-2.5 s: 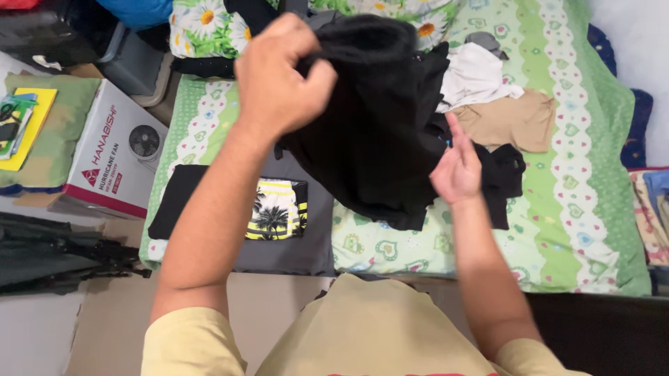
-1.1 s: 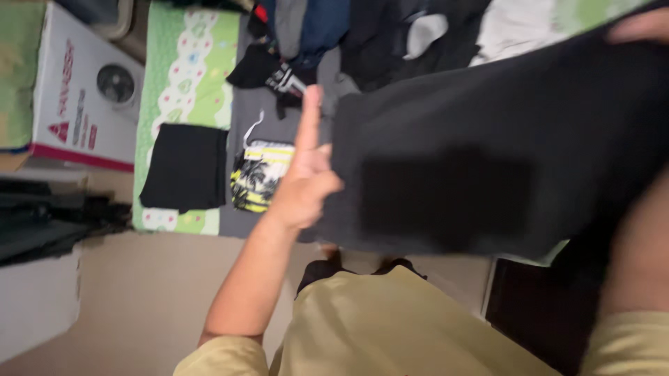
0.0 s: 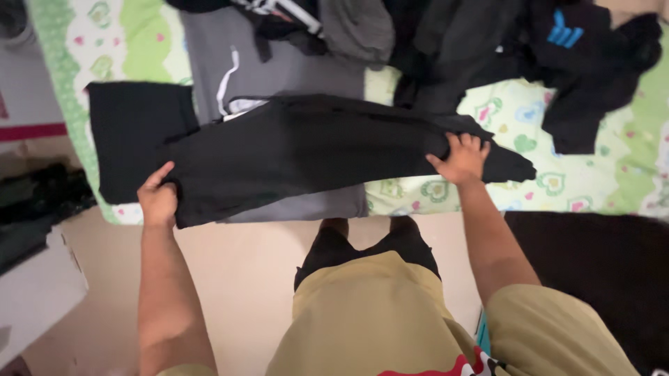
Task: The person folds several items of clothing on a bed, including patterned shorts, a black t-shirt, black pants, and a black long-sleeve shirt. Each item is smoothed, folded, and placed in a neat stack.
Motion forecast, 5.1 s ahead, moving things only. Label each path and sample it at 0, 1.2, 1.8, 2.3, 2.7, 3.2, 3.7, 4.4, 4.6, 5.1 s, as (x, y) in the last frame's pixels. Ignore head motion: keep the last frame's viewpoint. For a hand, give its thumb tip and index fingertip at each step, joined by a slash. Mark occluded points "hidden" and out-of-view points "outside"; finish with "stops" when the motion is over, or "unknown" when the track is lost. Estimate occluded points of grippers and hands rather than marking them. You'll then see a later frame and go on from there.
black jogger pants with grey lettering: (329, 146) (351, 146) (355, 147) (352, 137) (345, 138) (364, 144) (350, 141) (321, 150) (328, 141) (344, 135)
left hand: (173, 188)/(173, 163) (455, 183)/(461, 178) (455, 117)/(461, 93) (339, 168)/(338, 158) (467, 176)/(452, 149) (482, 155)/(475, 150) (524, 185)/(532, 163) (285, 121)/(285, 105) (278, 106)/(281, 85) (291, 85)/(283, 68)
right hand: (430, 159)/(449, 134) (494, 173)/(509, 157) (506, 146)/(531, 126) (514, 159)/(530, 151) (495, 157)/(500, 153) (530, 150)/(526, 146) (536, 153)/(530, 148) (525, 146)/(506, 145) (528, 150)/(513, 144) (568, 136)/(567, 129)

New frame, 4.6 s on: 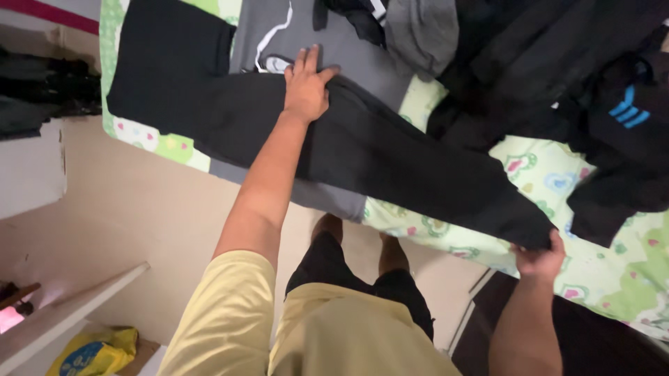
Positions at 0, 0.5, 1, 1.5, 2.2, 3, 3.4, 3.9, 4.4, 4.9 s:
black jogger pants with grey lettering: (361, 146) (379, 146) (364, 151) (311, 144) (325, 139) (321, 131) (323, 133) (322, 135) (309, 137) (278, 128)
left hand: (324, 93)/(335, 73) (344, 76)/(343, 55) (229, 139)/(205, 136) (247, 138)/(280, 142) (268, 139)/(247, 117) (263, 104)/(248, 101) (260, 131)/(249, 121) (253, 137)/(247, 119) (290, 138)/(284, 125) (238, 140)/(240, 135)
right hand: (556, 228)/(543, 215) (605, 231)/(606, 223) (565, 227)/(574, 212) (305, 199)/(313, 170) (406, 163)/(414, 160) (376, 165)/(379, 163) (409, 143)/(417, 145) (407, 148)/(409, 142) (381, 148)/(388, 132) (278, 152)/(283, 139)

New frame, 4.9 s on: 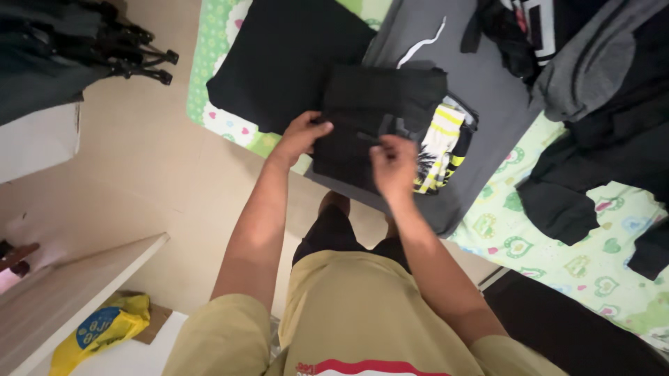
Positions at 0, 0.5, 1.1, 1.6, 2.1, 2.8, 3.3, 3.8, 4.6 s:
black jogger pants with grey lettering: (376, 123) (370, 132) (361, 132) (352, 156) (312, 61) (324, 67) (321, 57) (315, 44) (328, 87)
left hand: (329, 126)/(321, 118) (319, 122)/(309, 98) (346, 97)/(331, 68) (288, 134)/(313, 130) (261, 91)/(239, 96) (255, 87)/(247, 83) (270, 89)/(242, 77) (261, 77)/(251, 71) (254, 77)/(249, 73)
right hand: (376, 150)/(385, 138) (388, 163)/(410, 152) (374, 153)/(375, 135) (385, 137)/(357, 132) (373, 37)/(385, 34) (334, 131)/(345, 142) (318, 126)/(325, 134) (314, 110)/(322, 115) (348, 124)/(345, 129)

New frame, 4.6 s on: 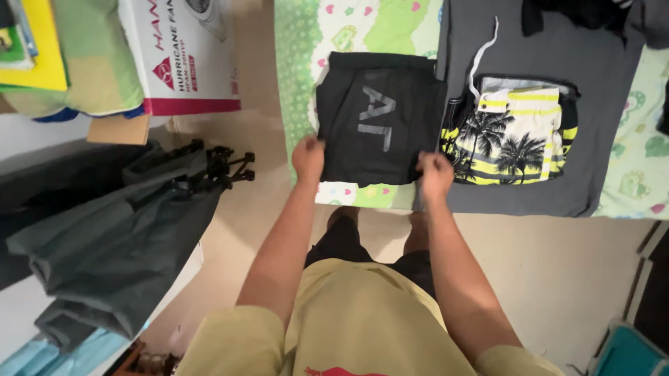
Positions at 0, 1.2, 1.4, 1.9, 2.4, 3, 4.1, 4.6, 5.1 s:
black jogger pants with grey lettering: (378, 123) (328, 108) (336, 93) stops
left hand: (322, 140)/(316, 138) (355, 193)/(358, 163) (360, 189)/(359, 164) (472, 231)/(471, 219) (588, 225)/(582, 216) outside outside outside outside
right hand: (422, 155)/(420, 160) (409, 231)/(410, 212) (441, 236)/(443, 224) (596, 298)/(599, 289) (664, 345)/(656, 335) outside outside outside unknown

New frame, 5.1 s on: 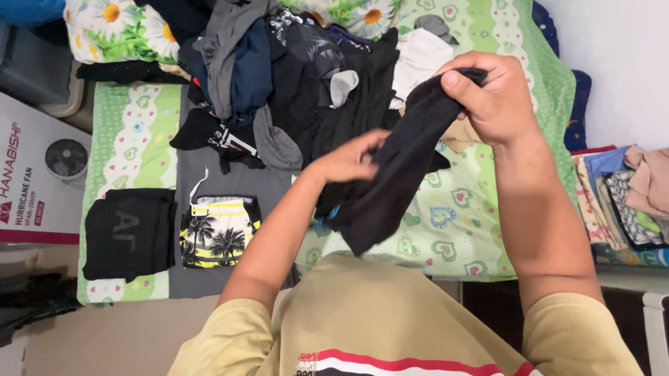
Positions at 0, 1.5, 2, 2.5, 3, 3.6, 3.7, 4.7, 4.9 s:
black shorts with blue logo: (402, 162) (372, 199) (367, 186) (371, 165) (350, 148) (349, 185) (344, 192) (420, 188) (426, 199)
left hand: (379, 174)/(393, 145) (344, 229)/(345, 222) (322, 170)/(319, 163) (306, 119)/(305, 100) (271, 124)/(275, 110) (326, 160)/(331, 150) (328, 160)/(332, 151) (403, 207)/(404, 195) (420, 220)/(422, 200)
right hand: (448, 78)/(442, 79) (389, 256)/(388, 226) (364, 190)/(365, 184) (369, 135)/(358, 110) (426, 140)/(404, 126) (369, 187)/(356, 157) (351, 200)/(345, 174) (444, 167)/(437, 164) (456, 171)/(446, 167)

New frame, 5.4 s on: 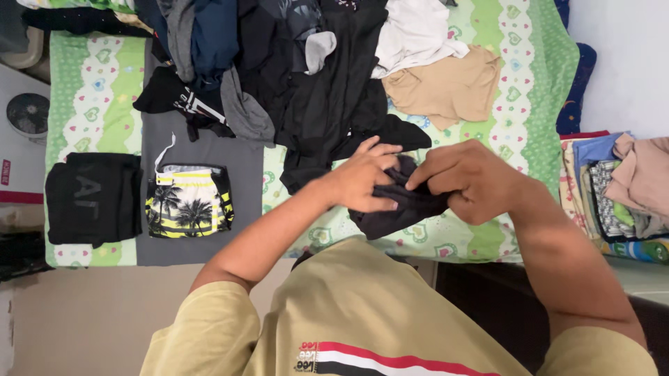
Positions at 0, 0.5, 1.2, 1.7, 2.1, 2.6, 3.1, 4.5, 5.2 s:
black shorts with blue logo: (402, 198) (425, 145) (407, 129) (416, 132) (383, 199) (378, 180) (372, 183) (155, 196) (172, 201)
left hand: (391, 209)/(387, 192) (393, 155)/(394, 134) (375, 112)/(369, 97) (366, 177)/(383, 126) (345, 272)/(352, 262) (354, 195)/(360, 175) (356, 174)/(325, 158) (114, 206)/(112, 191) (143, 218)/(143, 221)
right hand: (464, 191)/(449, 192) (476, 144)/(472, 131) (456, 119)/(476, 101) (477, 179)/(483, 155) (395, 279)/(389, 262) (401, 209)/(400, 201) (397, 186)/(415, 187) (191, 185)/(201, 177) (189, 211)/(210, 201)

